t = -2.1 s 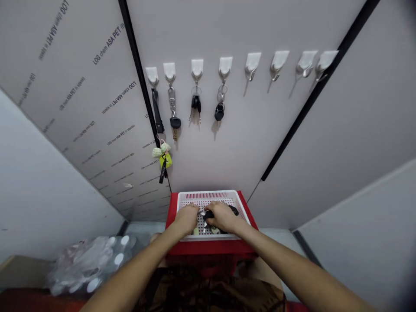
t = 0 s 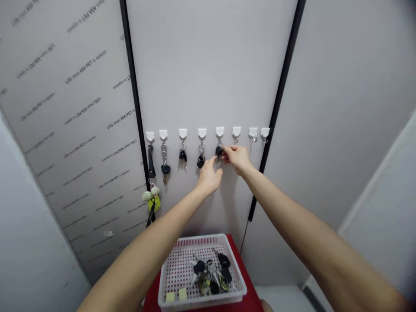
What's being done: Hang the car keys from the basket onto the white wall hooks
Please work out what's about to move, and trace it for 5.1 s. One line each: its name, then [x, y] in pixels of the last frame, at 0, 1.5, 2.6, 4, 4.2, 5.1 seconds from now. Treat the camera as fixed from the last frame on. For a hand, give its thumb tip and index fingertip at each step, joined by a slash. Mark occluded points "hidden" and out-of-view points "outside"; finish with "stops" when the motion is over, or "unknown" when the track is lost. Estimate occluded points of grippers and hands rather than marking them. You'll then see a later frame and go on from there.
large bunch of black keys: [200, 268] [210, 223] [234, 152] stops
keys with brass wheel charm: [212, 284] [212, 284] [212, 284] [199, 248] [201, 236] [211, 232]
left hand: [220, 171]/[218, 158] [206, 225]/[209, 219] [224, 203]/[224, 190] [194, 231]/[196, 232] [194, 225]/[196, 224] [197, 213]/[196, 211]
right hand: [224, 147]/[223, 151] [214, 216]/[215, 220] [241, 172]/[238, 168] [205, 260]/[202, 260] [206, 242]/[207, 240] [220, 234]/[218, 234]

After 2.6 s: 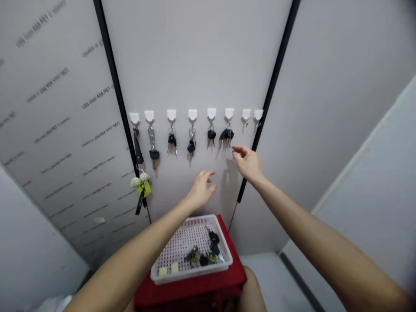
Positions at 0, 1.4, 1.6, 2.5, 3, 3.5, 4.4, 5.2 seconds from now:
keys with brass wheel charm: [200, 258] [189, 228] [192, 218] [201, 214] [197, 207] [235, 187] [240, 150] [240, 150]
left hand: [214, 187]/[215, 174] [184, 214]/[186, 214] [184, 208]/[186, 207] [186, 197]/[186, 195] [193, 187]/[192, 186] [221, 181]/[226, 172] [225, 191]/[228, 182] [204, 241]/[206, 239]
right hand: [232, 155]/[229, 152] [195, 239]/[192, 239] [197, 223]/[197, 221] [210, 215]/[208, 215] [205, 205]/[205, 201] [231, 163]/[230, 168] unknown

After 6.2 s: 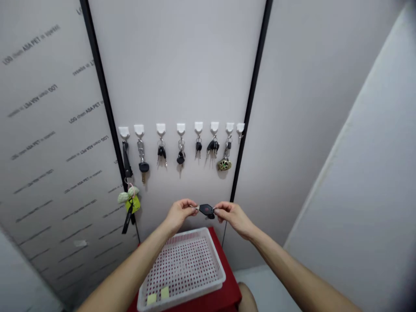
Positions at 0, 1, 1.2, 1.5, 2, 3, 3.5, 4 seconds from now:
black strap keychain with green bow and yellow fob: [130, 192] [130, 192] [130, 192] [130, 192] [130, 192] [115, 183] [153, 260] hidden
black car key with silver clip: [144, 166] [144, 166] [144, 166] [144, 166] [144, 166] [144, 166] [144, 166] [136, 141]
small bunch of black keys: [162, 153] [162, 153] [162, 153] [162, 153] [162, 153] [143, 167] [182, 263] [182, 263]
large black-headed car keys: [207, 211] [240, 147] stops
left hand: [197, 209]/[197, 205] [208, 192]/[208, 189] [195, 202]/[194, 196] [175, 174]/[161, 148] [165, 171]/[145, 143] [115, 148]/[123, 152] [157, 236]/[161, 237] unknown
right hand: [215, 210]/[214, 212] [247, 140]/[246, 140] [236, 159]/[232, 158] [187, 176]/[191, 147] [172, 168]/[185, 138] [154, 168]/[154, 174] [172, 212]/[169, 210] [132, 130]/[132, 137]

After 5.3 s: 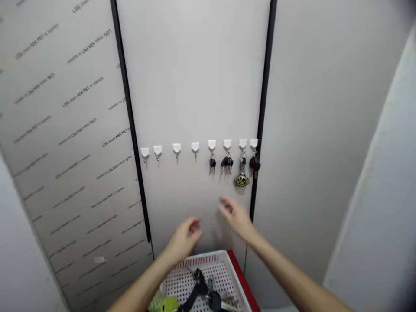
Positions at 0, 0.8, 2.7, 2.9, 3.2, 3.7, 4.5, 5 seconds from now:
small black keys on ring: [213, 164] [217, 150] hidden hidden hidden hidden hidden hidden
large bunch of black keys: [227, 163] [226, 154] hidden hidden hidden hidden hidden hidden
keys with brass wheel charm: [242, 177] [242, 177] [256, 146] [255, 154] [275, 162] [225, 258] [220, 282] [220, 282]
large black-headed car keys: [255, 164] hidden [267, 144] [267, 151] [267, 155] [217, 247] hidden hidden
left hand: [199, 231]/[200, 220] [214, 153]/[215, 155] unknown
right hand: [221, 212]/[219, 209] [229, 148]/[225, 146] [257, 142]/[256, 140] [256, 146]/[254, 145] [272, 156]/[269, 155] [227, 251]/[222, 249] [213, 175]/[211, 198] [209, 187]/[210, 209]

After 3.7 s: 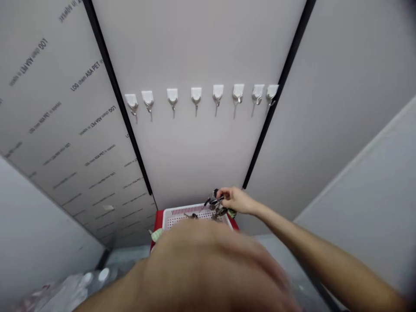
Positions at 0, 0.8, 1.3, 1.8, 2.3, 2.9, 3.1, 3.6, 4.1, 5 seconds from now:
keys with brass wheel charm: [222, 208] [218, 225] stops
large black-headed car keys: [214, 199] hidden hidden hidden hidden hidden hidden [220, 199] [214, 192] [235, 165]
left hand: [197, 244]/[212, 230] [181, 131]/[193, 156] [184, 147]/[193, 170] [200, 189]/[199, 203] [199, 225]/[201, 219] [208, 226]/[211, 218] [206, 225]/[209, 220] [221, 215]/[222, 209] [220, 195]/[220, 194] [238, 163]/[246, 160]
right hand: [224, 203]/[219, 201] [218, 127]/[214, 154] [211, 142]/[211, 166] [202, 191]/[211, 204] [213, 216]/[210, 216] [216, 222]/[214, 216] [215, 221]/[213, 215] [219, 193]/[218, 191] [223, 194]/[218, 190] [247, 164]/[244, 165]

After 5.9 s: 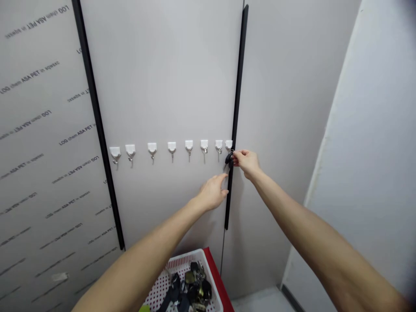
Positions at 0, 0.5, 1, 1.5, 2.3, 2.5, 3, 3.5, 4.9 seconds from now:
keys with brass wheel charm: [194, 279] [194, 279] [188, 278] [190, 269] [189, 252] [197, 252] [212, 206] [218, 165] [217, 172]
left hand: [226, 191]/[227, 175] [196, 237]/[198, 228] [184, 283]/[189, 274] [185, 268]/[188, 259] [192, 242]/[195, 243] [193, 236]/[197, 233] [205, 204]/[205, 196] [221, 177]/[217, 165] [179, 292]/[186, 281]
right hand: [233, 153]/[234, 155] [220, 201]/[217, 199] [195, 279]/[191, 272] [201, 257]/[194, 259] [202, 241]/[196, 235] [197, 238]/[194, 244] [211, 186]/[210, 189] [222, 151]/[222, 153] [200, 277]/[194, 273]

